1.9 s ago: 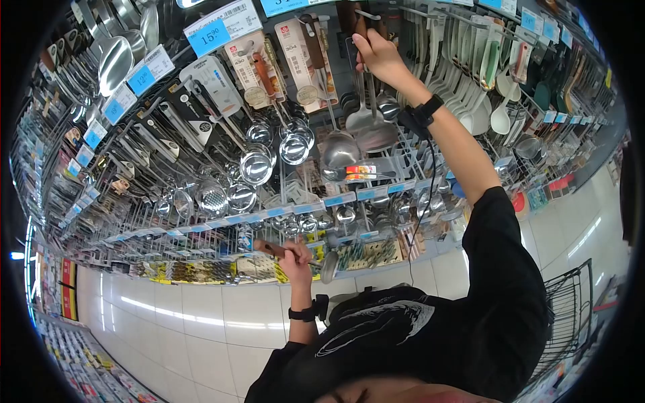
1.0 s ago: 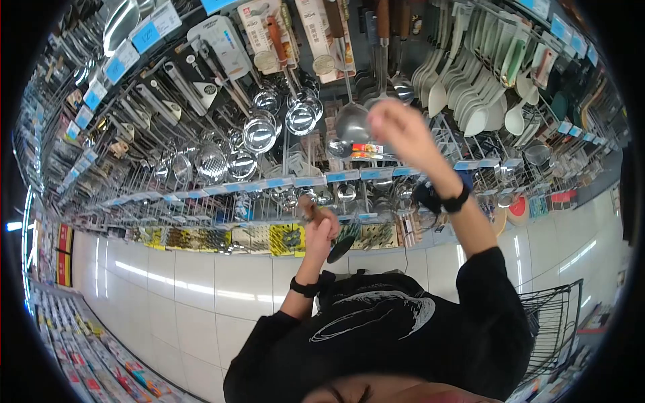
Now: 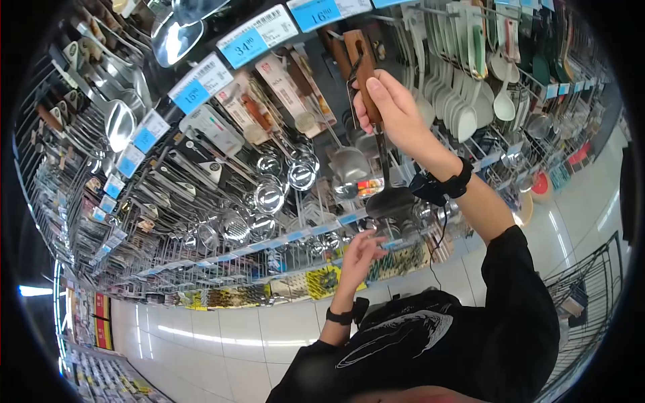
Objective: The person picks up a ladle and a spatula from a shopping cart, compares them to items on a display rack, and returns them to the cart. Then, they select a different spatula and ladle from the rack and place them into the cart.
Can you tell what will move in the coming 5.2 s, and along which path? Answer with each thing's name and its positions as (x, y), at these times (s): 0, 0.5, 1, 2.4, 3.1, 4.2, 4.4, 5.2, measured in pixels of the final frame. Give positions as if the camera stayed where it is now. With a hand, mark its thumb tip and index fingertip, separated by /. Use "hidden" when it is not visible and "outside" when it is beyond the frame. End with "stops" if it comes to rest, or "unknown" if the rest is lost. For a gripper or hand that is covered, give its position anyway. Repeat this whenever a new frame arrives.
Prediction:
steel spatula with dark wooden handle: (379, 133) (365, 118) (360, 103) stops
left hand: (372, 243)/(374, 231) (368, 248)/(370, 239) (364, 253)/(368, 245) (472, 359)/(476, 355) (491, 378)/(490, 371) outside outside (477, 402)/(478, 398)
right hand: (370, 82)/(362, 95) (353, 67)/(344, 78) (345, 59)/(348, 64) (530, 377)/(527, 376) (511, 351)/(509, 353) (529, 363)/(524, 363) (531, 372)/(526, 373) (535, 398)/(538, 393)

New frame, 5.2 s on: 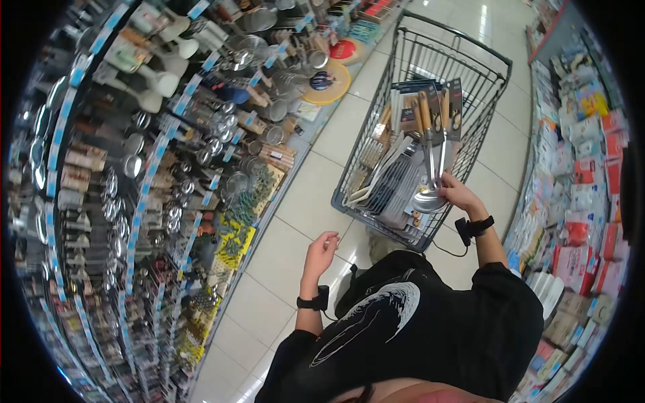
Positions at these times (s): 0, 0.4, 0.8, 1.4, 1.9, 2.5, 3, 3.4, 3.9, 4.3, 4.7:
steel ladle with wooden handle on gray card: (443, 146) (364, 156) (229, 199) (172, 228) (146, 204) (122, 157) (108, 119) (111, 120) (118, 111) stops
steel ladle with wooden handle on gray card: (429, 146) (340, 156) (219, 206) (170, 240) (160, 224) (144, 222) (147, 225) stops
steel ladle with wooden handle on gray card: (422, 149) (331, 163) (215, 212) (168, 247) (158, 232) (144, 229) (147, 233) stops
left hand: (334, 239)/(336, 235) (327, 172)/(328, 154) (218, 206)/(233, 198) (169, 243)/(184, 237) (161, 223)/(175, 215) (143, 218)/(156, 198) (146, 221)/(162, 207) stops
right hand: (436, 192)/(434, 185) (369, 222)/(360, 209) (259, 242)/(247, 235) (201, 256)/(199, 250) (135, 200)/(133, 197) (118, 144)/(117, 145) (98, 104)/(97, 106) (99, 106)/(98, 109) (102, 100)/(103, 99) (103, 98)/(107, 96) (106, 102)/(106, 90)

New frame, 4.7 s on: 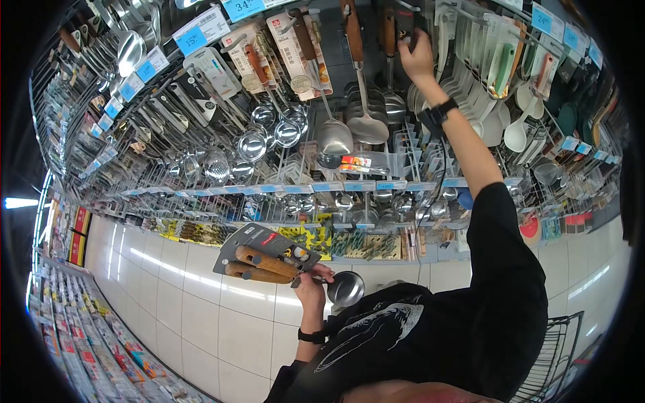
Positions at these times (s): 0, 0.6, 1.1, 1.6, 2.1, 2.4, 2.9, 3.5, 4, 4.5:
steel ladle with wooden handle on gray card: (292, 270) (347, 227) (359, 220) (390, 192) (432, 99) (425, 101) (406, 75) (397, 64) (394, 63) (400, 67)
steel ladle with wooden handle on gray card: (283, 279) (332, 241) (339, 244) (297, 250) (283, 259) (283, 262) (281, 268) (273, 276) (275, 277) (314, 242)
left hand: (299, 275)/(322, 269) (348, 239)/(356, 248) (330, 249)/(364, 235) (285, 258)/(310, 223) (267, 264)/(288, 233) (267, 266)/(287, 236) (264, 272)/(285, 241) (257, 284)/(276, 250) (259, 285)/(279, 251) (309, 242)/(331, 226)
right hand: (401, 41)/(416, 30) (353, 243)/(350, 220) (359, 229)/(365, 211) (389, 193)/(390, 172) (428, 80)/(441, 69) (422, 80)/(438, 69) (402, 55)/(417, 46) (391, 42)/(406, 34) (388, 45)/(404, 35) (347, 216)/(337, 163)

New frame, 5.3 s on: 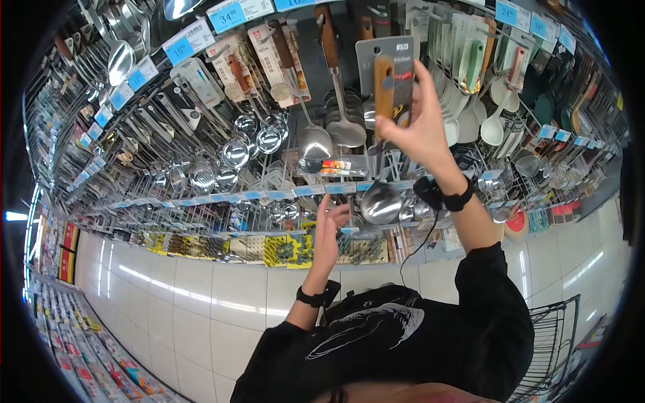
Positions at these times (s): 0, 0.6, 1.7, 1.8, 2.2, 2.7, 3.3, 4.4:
steel ladle with wooden handle on gray card: (383, 126) (388, 95) (373, 67) (373, 68) (377, 75) stops
left hand: (329, 218)/(327, 196) (320, 234)/(307, 215) (317, 244)/(304, 226) (317, 244)/(304, 227) (317, 244)/(306, 226) (293, 267)/(289, 244) (330, 307)/(338, 298) (423, 395)/(429, 391)
right hand: (380, 119)/(407, 61) (383, 74)/(415, 27) (368, 46)/(395, 14) (369, 46)/(395, 13) (371, 54)/(401, 20) (380, 93)/(402, 67) (415, 361)/(413, 355) (434, 367)/(431, 368)

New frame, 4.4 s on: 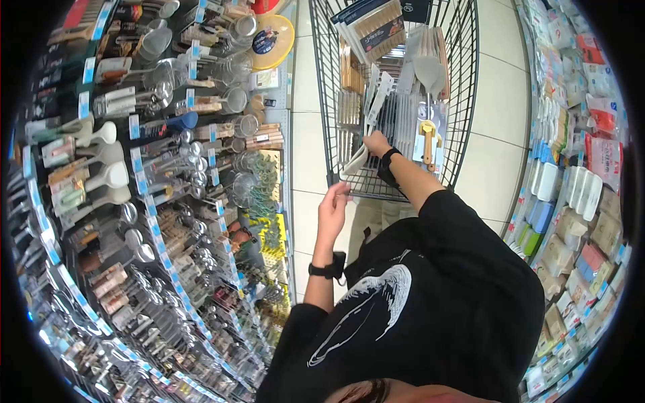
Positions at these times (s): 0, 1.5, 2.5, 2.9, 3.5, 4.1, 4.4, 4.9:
white silicone spatula on white card: (367, 129) (366, 128) (321, 186) (310, 214) (294, 295) (278, 334) (272, 337) (271, 336)
white silicone spatula on white card: (361, 123) (363, 131) (315, 191) (308, 220) (294, 296) (276, 331) (274, 336) (274, 338)
left hand: (343, 195)/(345, 183) (347, 212)/(349, 200) (336, 188)/(333, 180) (313, 230)/(305, 211) (285, 308)/(273, 299) (262, 337)/(262, 326) (257, 345)/(253, 335) (254, 345)/(251, 333)
right hand: (363, 138)/(370, 139) (360, 140)/(364, 140) (332, 217)/(329, 198) (337, 235)/(339, 232) (313, 298)/(312, 287) (296, 336)/(295, 333) (300, 327)/(295, 314) (305, 327)/(305, 319)

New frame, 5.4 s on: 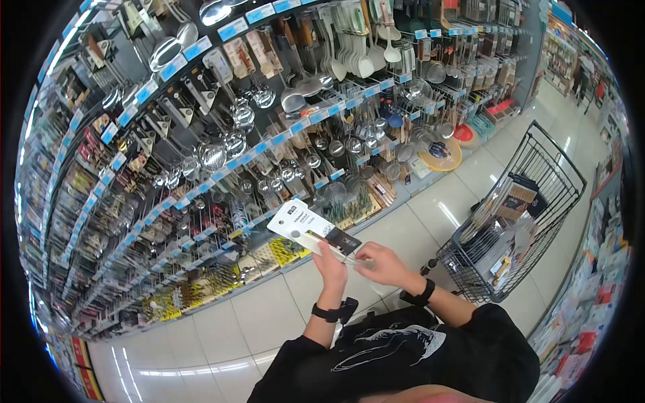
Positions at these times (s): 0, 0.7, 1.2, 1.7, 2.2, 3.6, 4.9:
white silicone spatula on white card: (338, 252) (341, 183) (361, 66) (358, 43) (358, 42) (334, 44) (329, 43)
white silicone spatula on white card: (334, 256) (324, 189) (325, 138) (325, 131) (329, 132) (334, 137) (334, 135)
left hand: (318, 241)/(320, 233) (306, 186)/(314, 177) (308, 134)/(311, 133) (307, 127)/(313, 127) (312, 126)/(315, 128) (316, 132)/(320, 133) (317, 131)/(322, 132)
right hand: (360, 265)/(362, 256) (350, 198)/(357, 195) (372, 82)/(369, 80) (362, 58)/(359, 54) (361, 56)/(358, 53) (337, 50)/(335, 47) (333, 53)/(337, 46)

